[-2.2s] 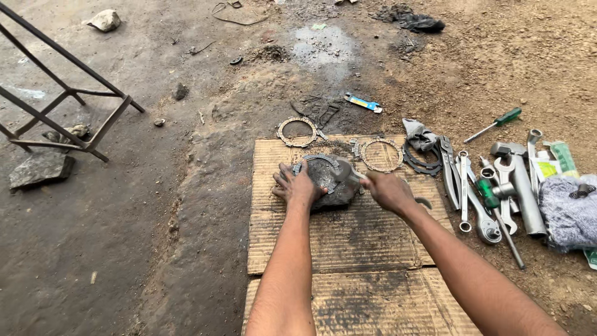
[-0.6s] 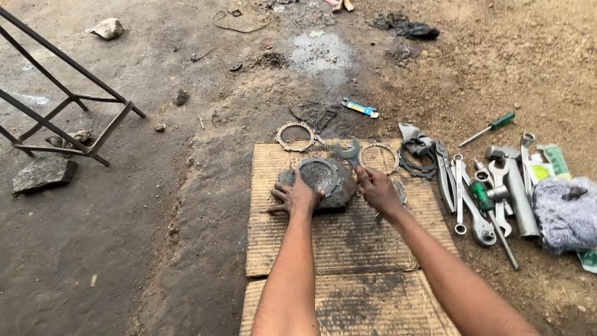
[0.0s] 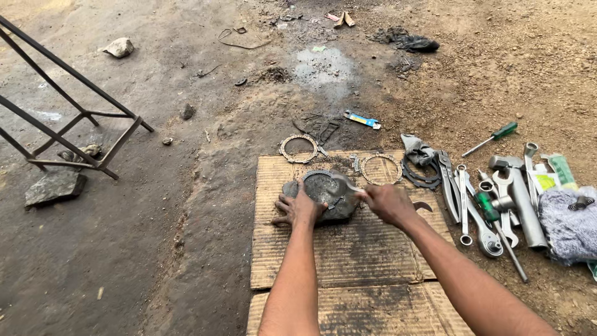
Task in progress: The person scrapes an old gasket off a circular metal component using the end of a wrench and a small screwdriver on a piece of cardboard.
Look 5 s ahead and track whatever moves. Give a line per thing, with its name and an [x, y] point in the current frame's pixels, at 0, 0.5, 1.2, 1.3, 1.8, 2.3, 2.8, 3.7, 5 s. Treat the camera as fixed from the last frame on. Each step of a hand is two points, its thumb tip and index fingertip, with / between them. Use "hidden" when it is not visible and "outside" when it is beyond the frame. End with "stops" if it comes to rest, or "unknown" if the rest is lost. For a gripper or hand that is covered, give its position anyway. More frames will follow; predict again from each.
right hand: [359, 196]/[371, 204] [365, 182]/[372, 197] [358, 204]/[370, 213] [358, 205]/[369, 212] [359, 202]/[365, 205] [365, 192]/[367, 189] [371, 184]/[374, 196] [366, 193]/[378, 199] [358, 194]/[367, 204]

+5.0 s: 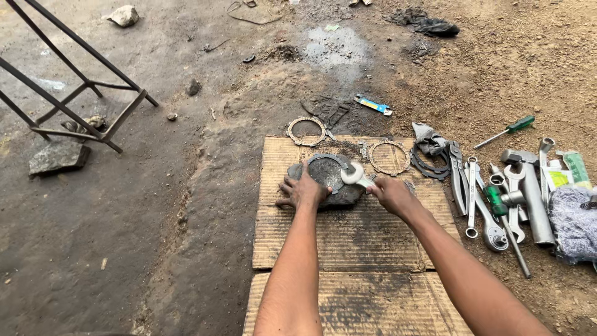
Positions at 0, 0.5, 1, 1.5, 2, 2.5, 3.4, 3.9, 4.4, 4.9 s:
large open-end wrench: [375, 187] [376, 187] [379, 181] [376, 182] [372, 182] [371, 183] [384, 174] [386, 155] [379, 157] [385, 154]
right hand: [365, 184]/[374, 194] [370, 189]/[372, 188] [370, 184]/[378, 183] [370, 184]/[378, 181] [368, 183]/[372, 183] [365, 184]/[367, 180] [371, 172]/[371, 179] [389, 156]/[380, 170] [380, 158]/[379, 167] [387, 155]/[381, 164]

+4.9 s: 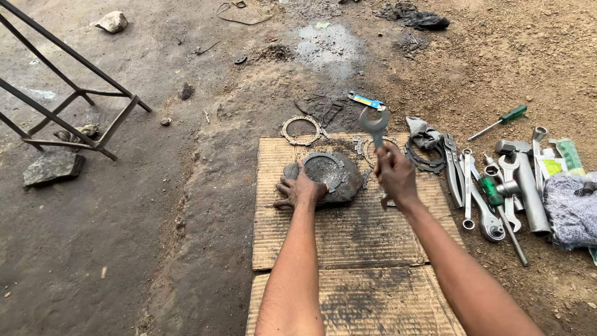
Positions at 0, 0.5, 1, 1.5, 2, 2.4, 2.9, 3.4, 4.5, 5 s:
large open-end wrench: [381, 151] [374, 154] [376, 149] [380, 151] [378, 145] [376, 164] [369, 167] [371, 156] [377, 148] [370, 138]
right hand: [382, 152]/[377, 161] [369, 154]/[366, 159] [379, 152]/[372, 147] [377, 156]/[367, 153] [381, 144]/[368, 152] [369, 165]/[373, 168] [363, 168]/[367, 176] [372, 155]/[370, 154] [374, 151]/[374, 156] [372, 142]/[369, 148]

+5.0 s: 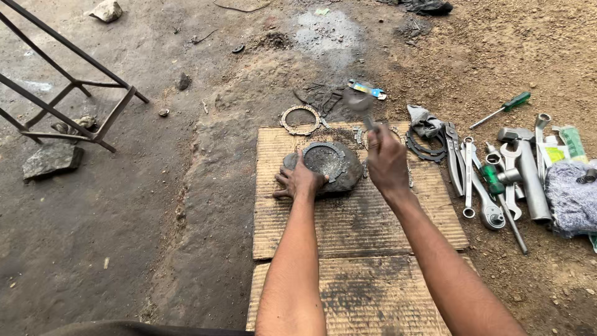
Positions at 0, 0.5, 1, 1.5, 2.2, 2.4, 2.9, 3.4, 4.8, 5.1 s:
large open-end wrench: [371, 129] [385, 124] [383, 130] [379, 134] [361, 179] [362, 158] [365, 158] [363, 146] [359, 180] [372, 147]
left hand: [329, 178]/[299, 152] [324, 179]/[300, 153] [328, 178]/[299, 153] [329, 178]/[300, 153] [327, 177]/[297, 152] [328, 178]/[298, 153] [324, 176]/[297, 153] [328, 177]/[298, 152] [322, 179]/[295, 151] [314, 172]/[296, 148]
right hand: [374, 133]/[370, 139] [381, 128]/[378, 131] [377, 140]/[374, 142] [376, 146]/[371, 144] [373, 164]/[370, 159] [364, 161]/[366, 155] [367, 158]/[368, 169] [362, 152]/[369, 164] [361, 179]/[363, 191] [374, 154]/[369, 171]

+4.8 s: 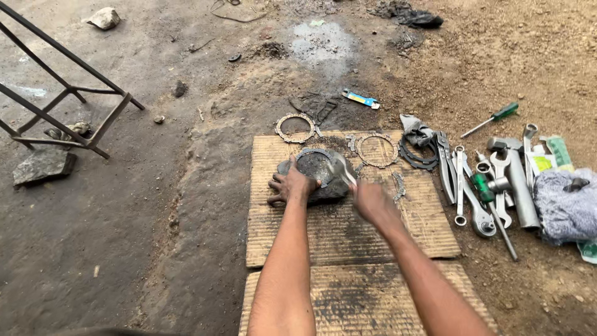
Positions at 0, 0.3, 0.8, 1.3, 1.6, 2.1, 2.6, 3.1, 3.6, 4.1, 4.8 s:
large open-end wrench: [354, 185] [367, 152] [364, 149] [363, 142] [351, 158] [366, 156] [360, 153] [354, 160] [364, 162] [357, 145] [375, 137]
left hand: [317, 183]/[291, 156] [310, 177]/[291, 152] [322, 181]/[293, 154] [310, 172]/[292, 153] [322, 181]/[294, 157] [321, 182]/[293, 159] [323, 181]/[294, 156] stops
right hand: [356, 184]/[358, 196] [369, 159]/[363, 176] [366, 164]/[366, 157] [364, 154]/[359, 162] [350, 165]/[352, 177] [367, 166]/[366, 179] [363, 158]/[360, 165] [359, 163]/[359, 173] [367, 164]/[365, 176] [362, 152]/[363, 166] [368, 148]/[364, 157]

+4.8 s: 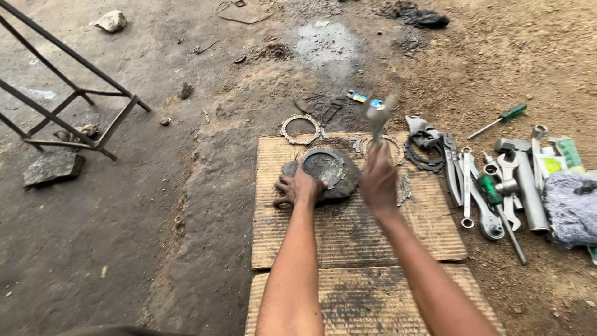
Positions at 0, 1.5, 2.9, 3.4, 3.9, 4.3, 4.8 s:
large open-end wrench: [376, 140] [381, 147] [373, 170] [367, 178] [355, 193] [366, 165] [359, 176]
right hand: [370, 151]/[365, 160] [381, 151]/[374, 166] [375, 176]/[372, 185] [369, 179]/[371, 182] [366, 180]/[365, 184] [371, 168]/[367, 176] [370, 175]/[368, 190]

